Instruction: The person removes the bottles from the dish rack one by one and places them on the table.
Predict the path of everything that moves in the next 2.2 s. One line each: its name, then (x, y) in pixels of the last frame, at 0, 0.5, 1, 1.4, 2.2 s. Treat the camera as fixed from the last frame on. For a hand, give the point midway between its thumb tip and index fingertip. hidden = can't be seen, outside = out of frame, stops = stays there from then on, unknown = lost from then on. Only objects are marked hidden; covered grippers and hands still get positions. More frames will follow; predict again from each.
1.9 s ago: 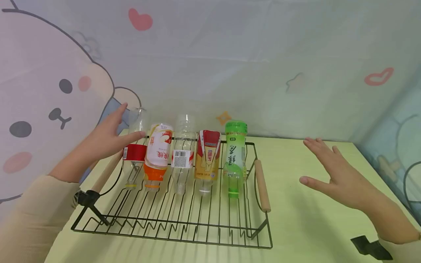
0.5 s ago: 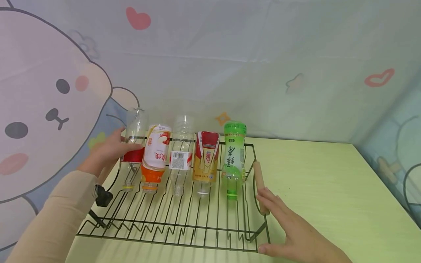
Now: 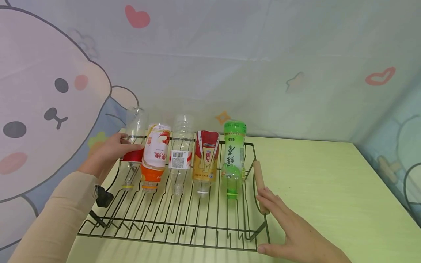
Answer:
clear cola bottle with red label: (134, 150) (132, 146) (129, 135) (130, 130) (160, 127)
left hand: (140, 142) (137, 136) (134, 126) (135, 120) (166, 121)
right hand: (254, 213) (254, 213) (254, 213) (259, 204) (271, 163)

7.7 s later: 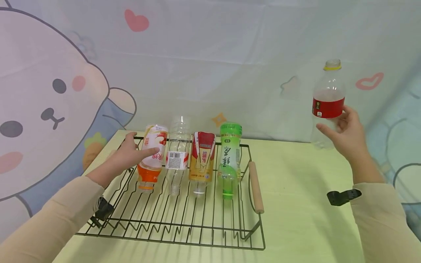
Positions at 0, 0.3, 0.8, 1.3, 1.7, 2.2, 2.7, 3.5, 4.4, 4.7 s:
clear cola bottle with red label: (328, 108) (329, 112) (320, 124) (315, 136) (315, 141) stops
orange and white drink bottle: (152, 158) (152, 158) (152, 158) (152, 158) (153, 157) (153, 157) (150, 153) (150, 141) (167, 132) (179, 133)
left hand: (149, 139) (150, 143) (152, 146) (153, 149) (153, 151) (154, 151) (152, 149) (153, 139) (168, 130) (178, 134)
right hand: (319, 114) (316, 120) (309, 129) (307, 139) (306, 144) (305, 145) (305, 145) (324, 139) (335, 121) (319, 120)

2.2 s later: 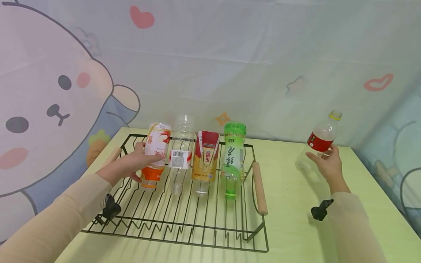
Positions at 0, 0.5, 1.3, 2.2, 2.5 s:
orange and white drink bottle: (156, 156) (153, 151) (154, 139) (170, 131) (183, 132)
left hand: (157, 150) (155, 147) (157, 138) (172, 129) (182, 133)
right hand: (310, 146) (310, 146) (330, 140) (342, 123) (326, 121)

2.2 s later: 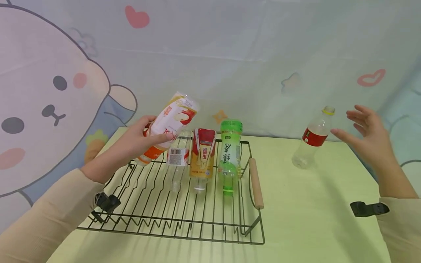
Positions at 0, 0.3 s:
orange and white drink bottle: (167, 129) (179, 130)
left hand: (168, 127) (179, 130)
right hand: (335, 118) (320, 117)

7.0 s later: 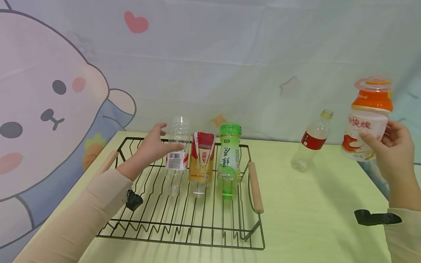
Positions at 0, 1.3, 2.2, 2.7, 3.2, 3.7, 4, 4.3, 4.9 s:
orange and white drink bottle: (367, 121) (355, 142) (342, 153) (342, 156) (341, 157) stops
clear ribbed water bottle with barcode label: (178, 156) (178, 156) (178, 156) (178, 156) (178, 156) (178, 155) (177, 153) (174, 151) (171, 144)
left hand: (175, 134) (177, 143) (179, 146) (179, 146) (179, 148) (178, 147) (177, 145) (175, 144) (173, 138)
right hand: (359, 126) (344, 146) (333, 156) (333, 159) (332, 160) (332, 159) (338, 157) (346, 155) (377, 145)

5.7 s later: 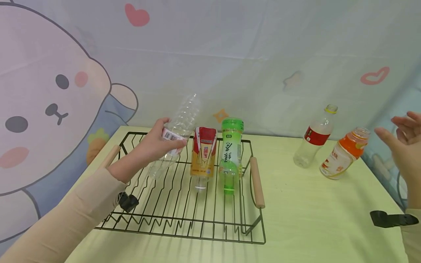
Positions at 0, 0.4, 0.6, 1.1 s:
clear ribbed water bottle with barcode label: (176, 134) (181, 134) (185, 134) (194, 136)
left hand: (179, 129) (185, 130) (188, 130) (198, 134)
right hand: (381, 120) (361, 115) (350, 114) (323, 114)

